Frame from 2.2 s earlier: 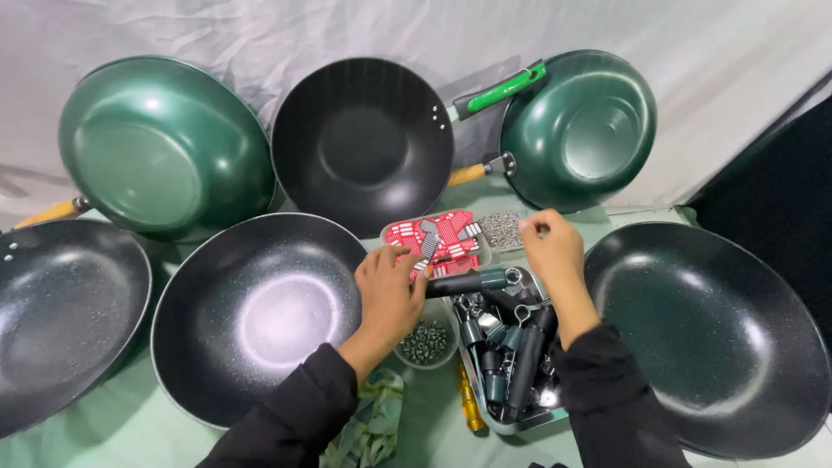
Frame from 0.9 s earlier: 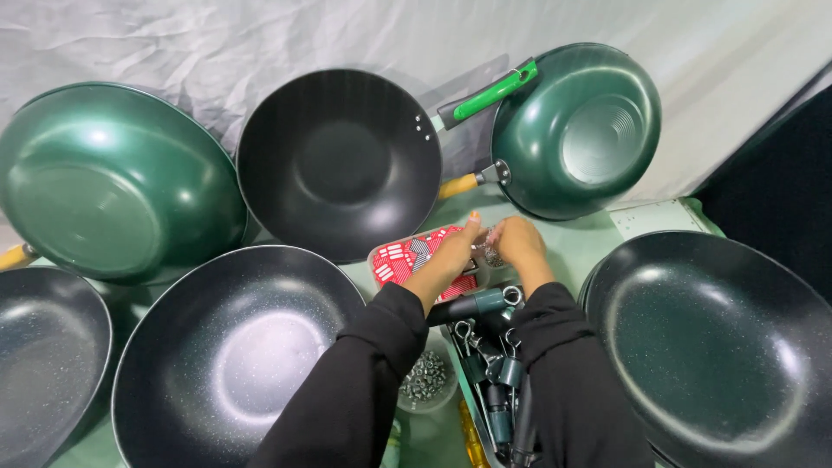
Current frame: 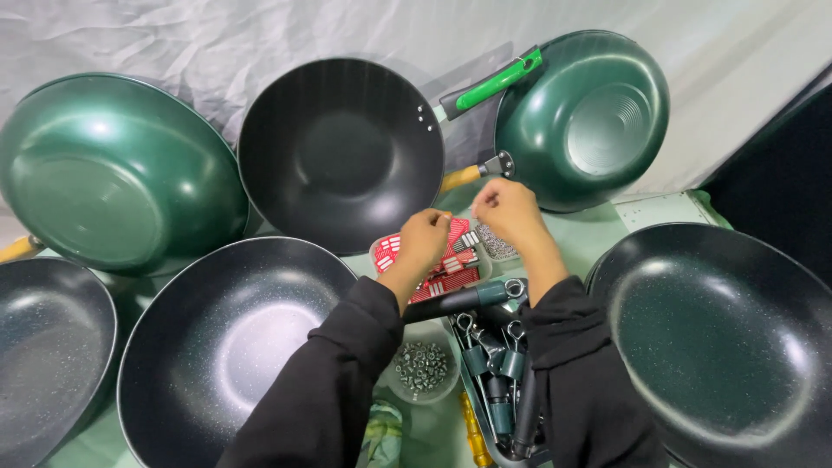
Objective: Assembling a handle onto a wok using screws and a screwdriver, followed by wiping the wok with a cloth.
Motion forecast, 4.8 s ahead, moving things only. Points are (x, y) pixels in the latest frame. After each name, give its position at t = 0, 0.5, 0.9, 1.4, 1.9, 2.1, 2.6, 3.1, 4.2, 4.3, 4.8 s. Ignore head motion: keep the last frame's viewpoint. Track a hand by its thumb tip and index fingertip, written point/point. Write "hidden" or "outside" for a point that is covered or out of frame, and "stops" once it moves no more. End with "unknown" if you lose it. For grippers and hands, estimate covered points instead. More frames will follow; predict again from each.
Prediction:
black-and-white striped tag: (420, 248) (421, 248) (423, 247) (409, 272) (389, 308) (365, 347) (335, 423) outside (365, 467) (364, 464) (355, 464)
short silver ball chain: hidden hidden hidden hidden hidden hidden (329, 438) outside outside outside outside
left hand: (447, 218)/(449, 221) (420, 265)/(407, 249) (420, 264)/(413, 252) (421, 249)/(421, 244) (382, 309)/(380, 302) (349, 359)/(352, 348) (308, 461)/(302, 425) outside outside outside outside
right hand: (478, 210)/(476, 210) (441, 254)/(430, 257) (440, 252)/(434, 256) (434, 243)/(432, 241) (401, 300)/(395, 297) (375, 346)/(362, 341) (351, 407)/(330, 379) outside/(326, 434) outside/(337, 414) outside/(345, 408) (350, 458)/(353, 406)

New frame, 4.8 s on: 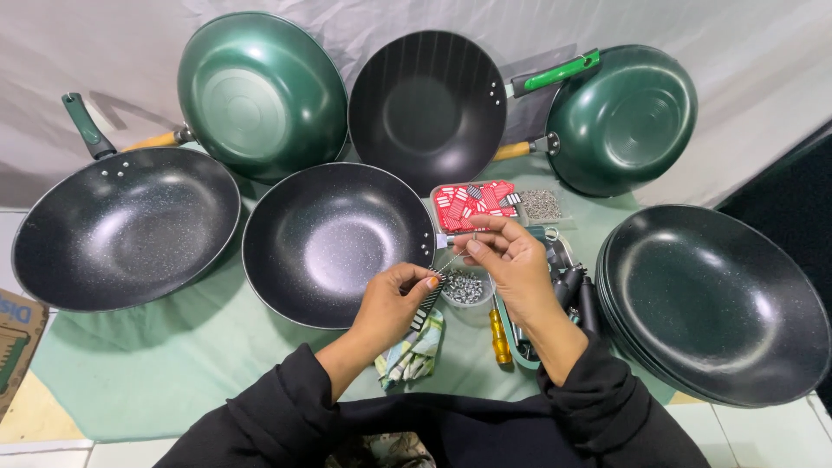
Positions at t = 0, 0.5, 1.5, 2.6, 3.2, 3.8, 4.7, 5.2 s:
short silver ball chain: (450, 261) (448, 257) (450, 265) (447, 265) (444, 266) (444, 266) (437, 269) (435, 272)
left hand: (434, 284)/(436, 282) (428, 280)/(434, 277) (435, 290)/(434, 272) (440, 295)/(438, 277) (439, 293)/(437, 276) (439, 293)/(437, 275) (428, 290)/(434, 265) (427, 276)/(430, 266)
right hand: (469, 242)/(472, 218) (476, 233)/(479, 217) (454, 243)/(457, 233) (448, 246)/(449, 235) (445, 249)/(445, 239) (444, 251)/(447, 241) (449, 266)/(446, 256) (442, 269)/(440, 260)

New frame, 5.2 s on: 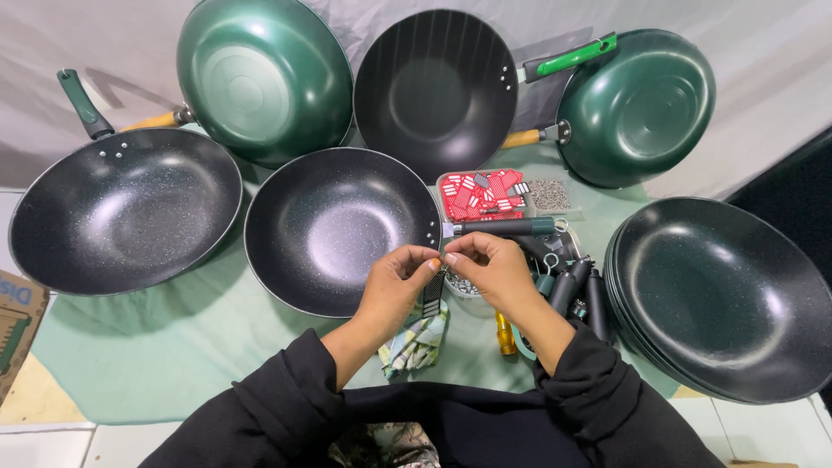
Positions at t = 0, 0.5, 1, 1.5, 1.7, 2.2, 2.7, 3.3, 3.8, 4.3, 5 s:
black-and-white striped tag: (432, 292) (450, 286) (438, 288) (426, 290) (424, 300) (427, 310) (424, 303) (424, 289) (436, 291) (431, 291) (423, 291)

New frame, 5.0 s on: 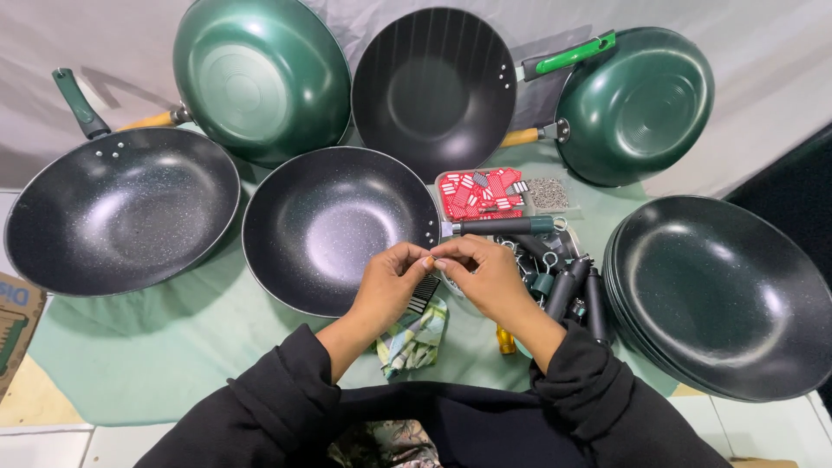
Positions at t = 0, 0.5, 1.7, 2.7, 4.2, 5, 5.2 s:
black-and-white striped tag: (422, 291) (432, 288) (563, 231) (558, 237) hidden (548, 255) (550, 253)
short silver ball chain: (440, 260) (442, 260) (574, 215) (572, 220) hidden hidden hidden
left hand: (429, 263)/(433, 262) (434, 258)/(439, 253) (570, 207)/(568, 205) (567, 193)/(567, 190) (576, 219)/(574, 213) (569, 225)/(564, 216) (566, 231)/(559, 218)
right hand: (437, 263)/(433, 255) (450, 261)/(445, 255) (578, 228)/(578, 220) (575, 223)/(574, 216) (574, 231)/(570, 228) stops

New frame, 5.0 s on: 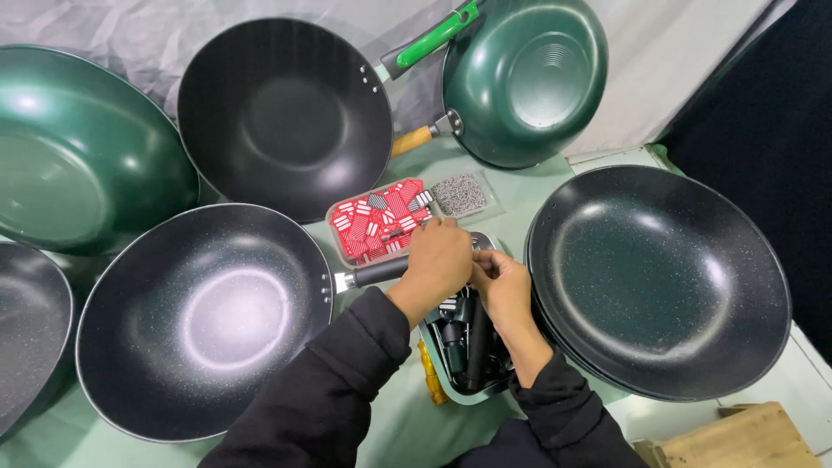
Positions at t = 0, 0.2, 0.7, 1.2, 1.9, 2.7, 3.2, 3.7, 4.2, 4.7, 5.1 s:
black-and-white striped tag: (451, 296) (453, 294) hidden hidden hidden hidden (449, 221) stops
left hand: (465, 257)/(458, 246) (465, 262)/(455, 248) (474, 257)/(462, 247) (476, 253)/(469, 262) (472, 256)/(468, 258) (471, 235)/(467, 235) (465, 252)/(467, 248) (466, 251)/(467, 245) (470, 246)/(473, 242) stops
right hand: (462, 263)/(466, 259) (466, 264)/(467, 259) (474, 263)/(470, 261) (474, 264)/(472, 263) (480, 264)/(476, 263) (484, 261)/(479, 260) (478, 258)/(476, 254) (473, 247)/(473, 244) (485, 243)/(483, 243) (482, 246)/(482, 236) (482, 244)/(485, 235)

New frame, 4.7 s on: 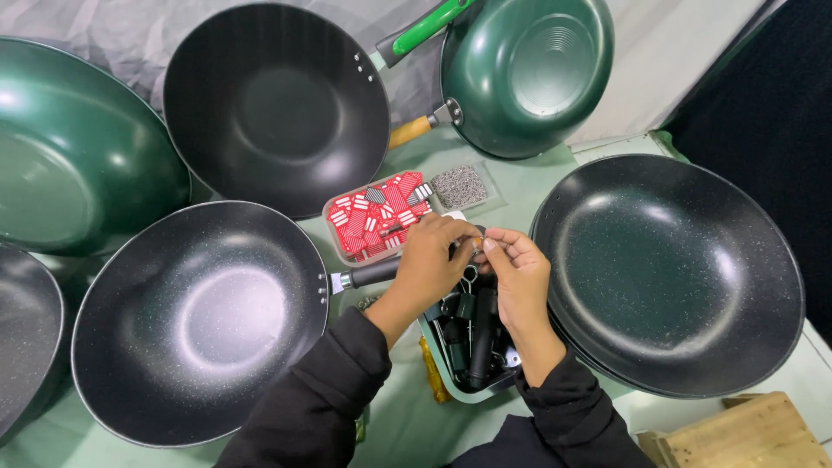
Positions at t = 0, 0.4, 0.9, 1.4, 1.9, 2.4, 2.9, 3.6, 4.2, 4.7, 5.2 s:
black-and-white striped tag: (455, 220) (454, 217) (454, 217) (454, 216) (455, 216) (457, 214) (457, 221) (458, 231) (487, 268) (447, 333) hidden
short silver ball chain: (477, 247) hidden hidden hidden hidden hidden (472, 248) (468, 244) (464, 269) (459, 293) hidden
left hand: (474, 243)/(478, 239) (474, 242)/(478, 239) (473, 241)/(476, 239) (472, 241)/(474, 240) (471, 238)/(474, 235) (470, 236)/(472, 237) (470, 237)/(472, 239) (463, 230)/(459, 223) (465, 273)/(471, 271) (382, 359)/(383, 350) (257, 401)/(263, 390)
right hand: (486, 243)/(486, 233) (487, 242)/(489, 232) (486, 243)/(492, 232) (485, 246)/(482, 238) (478, 246)/(478, 235) (481, 250)/(478, 241) (486, 248)/(481, 243) (475, 249)/(472, 248) (477, 271)/(476, 262) (475, 330)/(465, 326) (324, 346)/(319, 339)

